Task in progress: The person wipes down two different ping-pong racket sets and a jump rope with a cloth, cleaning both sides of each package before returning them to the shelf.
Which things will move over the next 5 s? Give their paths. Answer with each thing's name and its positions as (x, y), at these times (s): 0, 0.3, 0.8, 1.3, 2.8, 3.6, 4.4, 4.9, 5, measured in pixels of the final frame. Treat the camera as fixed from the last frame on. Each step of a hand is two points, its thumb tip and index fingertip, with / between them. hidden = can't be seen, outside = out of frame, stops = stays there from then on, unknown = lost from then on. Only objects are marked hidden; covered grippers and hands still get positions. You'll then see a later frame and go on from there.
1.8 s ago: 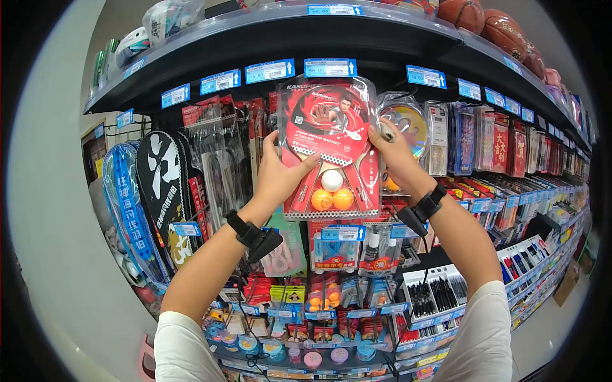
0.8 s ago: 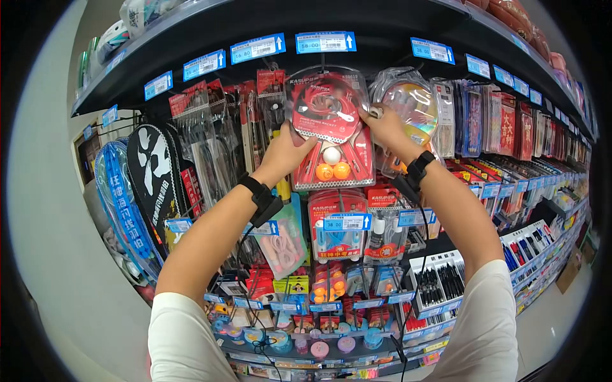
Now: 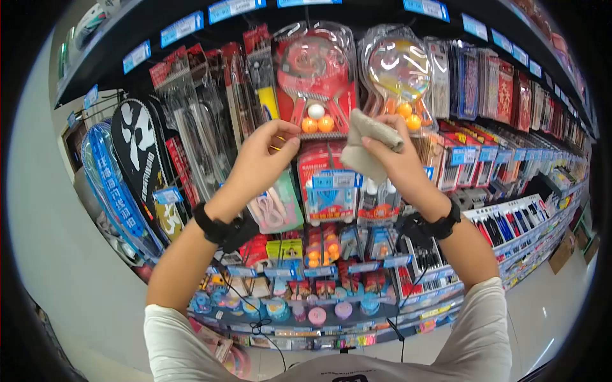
beige cleaning cloth: (367, 145) (347, 249) (333, 290) (311, 335) (371, 375) outside (325, 369) (322, 336) (324, 326)
left hand: (298, 146)/(296, 135) (335, 242)/(337, 230) (329, 297)/(325, 288) (294, 332)/(297, 330) (370, 380)/(371, 368) (330, 375)/(339, 372) (310, 368)/(315, 364) (319, 333)/(317, 332) (322, 324)/(321, 325)
right hand: (365, 138)/(370, 123) (347, 239)/(344, 231) (331, 301)/(334, 288) (323, 327)/(328, 320) (367, 362)/(367, 353) (334, 381)/(336, 376) (331, 367)/(333, 359) (329, 337)/(326, 325) (334, 331)/(329, 320)

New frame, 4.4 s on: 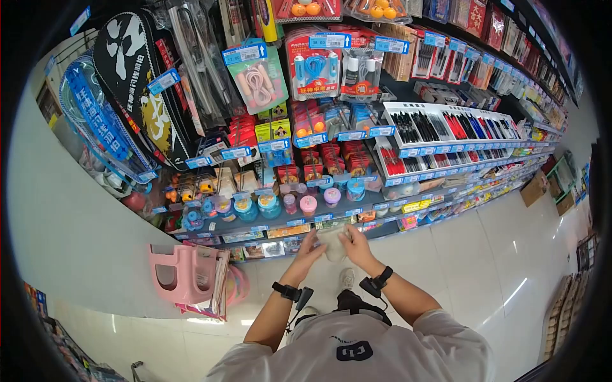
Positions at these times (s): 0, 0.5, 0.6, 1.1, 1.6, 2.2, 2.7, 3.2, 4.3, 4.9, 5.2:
beige cleaning cloth: (333, 241) (325, 201) (326, 191) (330, 163) (341, 149) (354, 65) (350, 72) (368, 82) (329, 119) (354, 110) (338, 124)
blue jump rope in red package: (314, 67) (314, 67) (314, 67) (314, 67) (314, 67) (314, 67) (315, 75) (327, 87) (336, 145) (337, 146) (338, 150)
left hand: (319, 241)/(322, 237) (322, 200)/(318, 201) (322, 191)/(321, 193) (331, 159)/(337, 161) (347, 153)/(342, 144) (293, 78)/(282, 75) (306, 80)/(296, 78) (322, 97)/(303, 79) (336, 163)/(323, 143) stops
right hand: (339, 237)/(339, 229) (333, 199)/(328, 186) (337, 191)/(330, 180) (340, 177)/(336, 157) (345, 156)/(341, 133) (343, 63)/(348, 62) (340, 72)/(345, 67) (358, 80)/(363, 75) (333, 121)/(335, 103) (350, 119)/(346, 102) (344, 128)/(333, 110)

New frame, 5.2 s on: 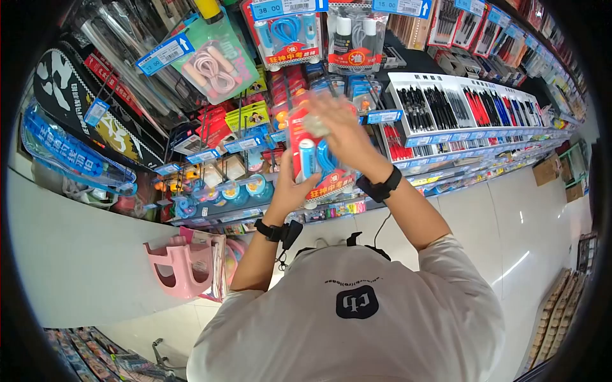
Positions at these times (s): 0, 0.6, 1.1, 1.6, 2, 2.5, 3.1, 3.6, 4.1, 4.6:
beige cleaning cloth: (317, 125) (342, 119) (310, 145) (353, 117) (355, 127) (356, 127) (334, 111) (319, 129) (319, 126) (316, 144)
blue jump rope in red package: (321, 153) (320, 144) (327, 140) (313, 142) (304, 127) (305, 129) (313, 136) (304, 131) (309, 134) (307, 120)
left hand: (320, 175)/(302, 145) (319, 169)/(301, 139) (324, 169)/(307, 138) (310, 161)/(291, 136) (293, 143)/(278, 124) (300, 161)/(294, 141) (310, 172)/(298, 146) (309, 163)/(296, 138) (317, 167)/(305, 141) (313, 162)/(299, 132)
right hand: (326, 128)/(308, 105) (348, 123)/(336, 113) (325, 141)/(306, 133) (349, 119)/(346, 109) (349, 128)/(349, 121) (352, 127)/(355, 118) (334, 120)/(334, 102) (327, 134)/(321, 121) (314, 133)/(315, 115) (326, 150)/(313, 136)

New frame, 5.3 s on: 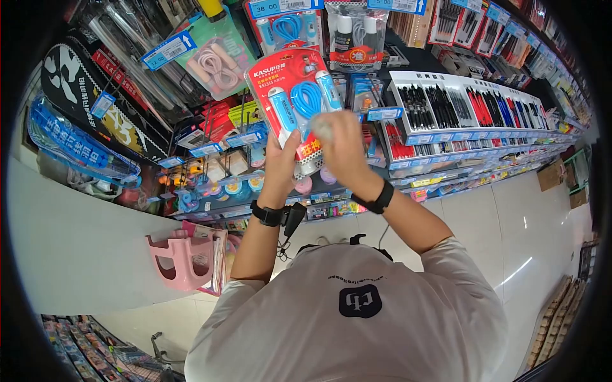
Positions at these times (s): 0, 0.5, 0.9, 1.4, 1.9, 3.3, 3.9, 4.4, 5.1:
beige cleaning cloth: (321, 129) (344, 127) (352, 108) (345, 132) (338, 162) (304, 200) (332, 184) (361, 160) (322, 157)
blue jump rope in red package: (299, 111) (296, 121) (302, 140) (297, 161) (298, 163) (328, 168) (313, 188) (310, 173) (312, 172)
left hand: (293, 131)/(290, 119) (285, 146)/(283, 132) (278, 163)/(276, 146) (277, 185)/(278, 169) (270, 183)/(273, 160) (312, 204)/(306, 177) (316, 203)/(310, 166) (293, 182)/(283, 156) (311, 188)/(299, 171)
right hand: (326, 137)/(323, 122) (340, 133)/(334, 124) (344, 108)/(348, 100) (337, 130)/(337, 128) (332, 157)/(331, 151) (318, 196)/(301, 190) (326, 197)/(329, 170) (346, 155)/(363, 142) (336, 164)/(328, 144)

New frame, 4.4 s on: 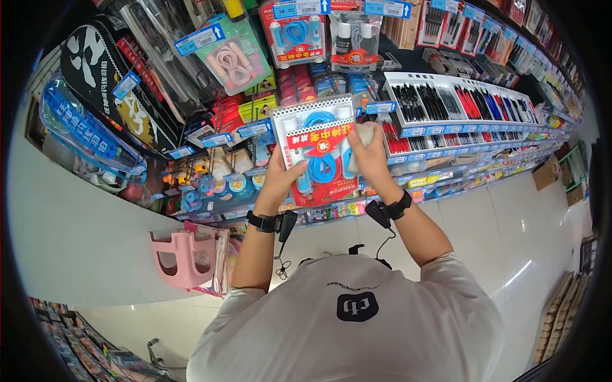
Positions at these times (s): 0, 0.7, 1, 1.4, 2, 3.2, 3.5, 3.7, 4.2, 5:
beige cleaning cloth: (361, 139) (329, 130) (320, 137) (326, 128) (337, 145) (352, 156) (369, 161) (363, 158) (389, 137) (355, 107)
blue jump rope in red package: (318, 151) (319, 151) (317, 148) (315, 148) (324, 151) (306, 151) (297, 137) (303, 133) (344, 147) (343, 147)
left hand: (303, 158)/(292, 138) (318, 164)/(307, 150) (319, 162)/(307, 148) (326, 163)/(315, 143) (328, 168)/(316, 148) (295, 158)/(287, 147) (280, 149)/(278, 139) (299, 164)/(290, 147) (303, 156)/(306, 141) (334, 178)/(321, 149)
right hand: (349, 134)/(363, 125) (341, 138)/(335, 118) (336, 139)/(325, 122) (338, 136)/(327, 121) (348, 144)/(332, 138) (352, 149)/(353, 140) (366, 152)/(364, 146) (374, 138)/(359, 138) (379, 148)/(369, 134) (350, 124)/(358, 96)

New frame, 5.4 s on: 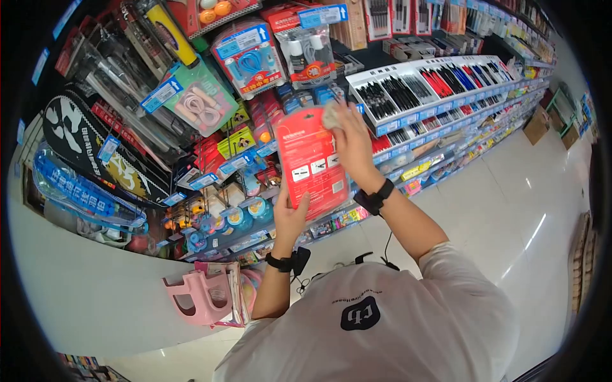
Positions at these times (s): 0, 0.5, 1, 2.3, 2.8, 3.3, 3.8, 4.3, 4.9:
beige cleaning cloth: (332, 116) (313, 138) (305, 163) (300, 180) (327, 165) (322, 156) (321, 134) (319, 143) hidden
blue jump rope in red package: (312, 160) (321, 157) (313, 153) (295, 144) (281, 150) (294, 148) (312, 154) (299, 133) (288, 141)
left hand: (310, 195)/(293, 173) (316, 188)/(298, 164) (308, 185)/(289, 162) (271, 172)/(279, 159) (261, 171)/(273, 160) (275, 170)/(284, 159) (287, 172)/(295, 162) (292, 165)/(275, 148) (277, 163)/(243, 143)
right hand: (330, 133)/(327, 112) (319, 155)/(312, 138) (321, 168)/(311, 151) (313, 191)/(296, 183) (339, 177)/(316, 171) (337, 162)/(316, 150) (327, 152)/(313, 144) (321, 142)/(322, 127) (303, 144)/(310, 123)

